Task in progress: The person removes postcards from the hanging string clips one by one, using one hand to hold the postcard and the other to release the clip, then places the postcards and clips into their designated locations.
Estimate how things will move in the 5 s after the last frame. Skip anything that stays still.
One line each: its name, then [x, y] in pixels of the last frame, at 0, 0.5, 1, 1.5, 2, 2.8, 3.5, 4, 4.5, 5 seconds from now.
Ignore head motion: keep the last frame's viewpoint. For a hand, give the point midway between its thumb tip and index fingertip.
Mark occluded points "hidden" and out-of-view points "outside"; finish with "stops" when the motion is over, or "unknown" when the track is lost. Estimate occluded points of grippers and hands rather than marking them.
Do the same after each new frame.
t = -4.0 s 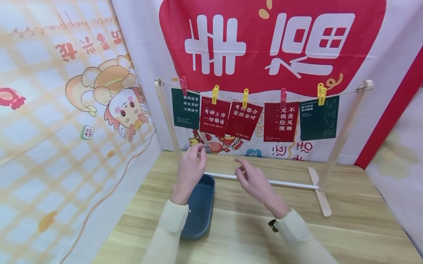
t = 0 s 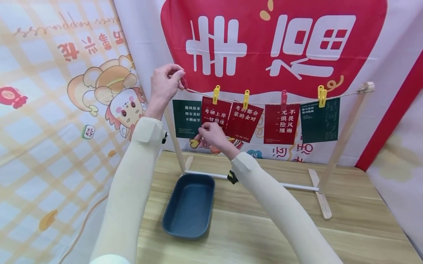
dark green postcard: [188, 120] [197, 129] [210, 139] [233, 150] [251, 163] [270, 185] [281, 207] [288, 216] [299, 227] [298, 229]
red clothespin: [184, 81] [180, 79] [183, 91] [176, 110] [176, 131] [190, 169] [202, 189] [201, 194] [200, 195] [198, 197]
left hand: [182, 70] [177, 68] [176, 88] [167, 112] [169, 133] [184, 169] [195, 189] [195, 194] [193, 192] [190, 193]
right hand: [195, 131] [203, 142] [215, 150] [237, 160] [255, 172] [276, 195] [286, 216] [295, 223] [306, 232] [306, 235]

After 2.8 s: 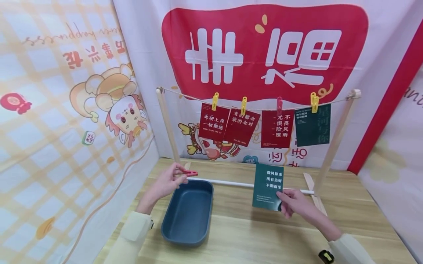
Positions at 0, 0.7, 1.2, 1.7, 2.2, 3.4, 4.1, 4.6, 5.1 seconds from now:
dark green postcard: [268, 187] [279, 209] [286, 217] [297, 228] stops
red clothespin: [190, 173] [201, 193] [200, 199] [199, 200] stops
left hand: [183, 174] [194, 194] [194, 199] [192, 197] [189, 199] [198, 170] [201, 139] [202, 122] [203, 102]
right hand: [274, 198] [284, 218] [292, 225] [304, 234] [303, 237] [276, 195] [267, 170] [254, 147] [239, 138]

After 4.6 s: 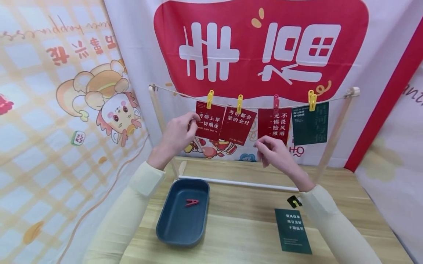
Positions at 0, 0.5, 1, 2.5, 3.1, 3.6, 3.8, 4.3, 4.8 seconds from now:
red postcard reading 考研上岸: [210, 121] [210, 121] [210, 121] [207, 124] [206, 125] [208, 126] [209, 128] [210, 133] [218, 144]
yellow clothespin: [210, 99] [210, 99] [210, 99] [211, 104] [212, 101] [212, 97] [211, 92] [208, 83] [200, 84]
left hand: [196, 121] [197, 100] [204, 87] [214, 93] [214, 94] [213, 90] [212, 85] [208, 76] [194, 83]
right hand: [251, 147] [235, 137] [226, 133] [211, 134] [211, 134] [213, 135] [214, 136] [215, 142] [223, 152]

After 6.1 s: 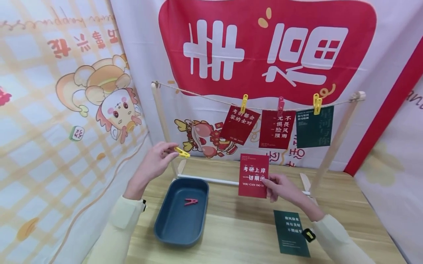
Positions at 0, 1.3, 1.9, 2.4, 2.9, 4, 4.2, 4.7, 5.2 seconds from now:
red postcard reading 考研上岸: [254, 176] [283, 224] [290, 230] stops
yellow clothespin: [182, 153] [191, 199] [192, 208] [191, 214] stops
left hand: [176, 150] [187, 198] [189, 207] [185, 214] [185, 209] [192, 171] [203, 154] [216, 135] [223, 121]
right hand: [259, 184] [289, 226] [295, 234] [297, 234] [293, 221] [281, 184] [277, 177] [268, 162] [264, 148]

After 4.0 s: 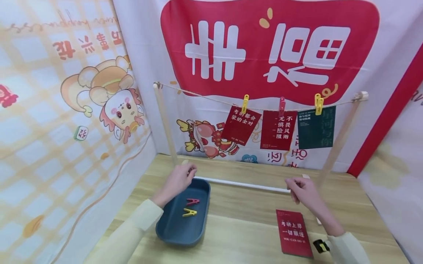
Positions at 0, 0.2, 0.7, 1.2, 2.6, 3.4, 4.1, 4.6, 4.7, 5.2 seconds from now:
red postcard reading 考的都会: [241, 125] [241, 125] [241, 125] [241, 125] [244, 126] [243, 128] [241, 130] [239, 131] [239, 132] [241, 138]
left hand: [194, 170] [205, 154] [217, 136] [224, 121] [245, 99] [246, 96] [248, 102] [245, 99] [244, 98] [245, 95]
right hand: [282, 184] [278, 177] [270, 162] [265, 148] [238, 134] [241, 134] [242, 136] [241, 138] [241, 140] [243, 147]

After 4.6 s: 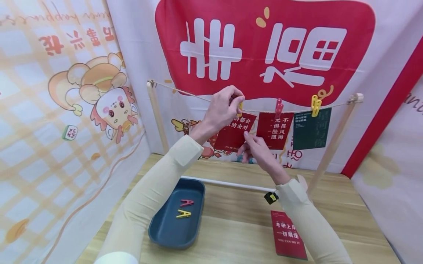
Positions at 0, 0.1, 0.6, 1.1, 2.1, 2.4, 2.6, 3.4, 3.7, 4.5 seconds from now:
red postcard reading 考的都会: [235, 132] [235, 133] [237, 139] [237, 148] [242, 163] [249, 170] [255, 172] [268, 193] [274, 201] [280, 221]
yellow clothespin: [240, 106] [240, 106] [241, 102] [241, 100] [240, 94] [229, 102] [221, 113] [198, 140] [192, 152] [185, 190]
left hand: [241, 99] [240, 99] [241, 95] [242, 94] [241, 94] [226, 103] [216, 114] [193, 142] [187, 153] [182, 189]
right hand: [237, 139] [237, 140] [239, 147] [239, 157] [245, 170] [253, 175] [258, 179] [273, 200] [278, 208] [285, 228]

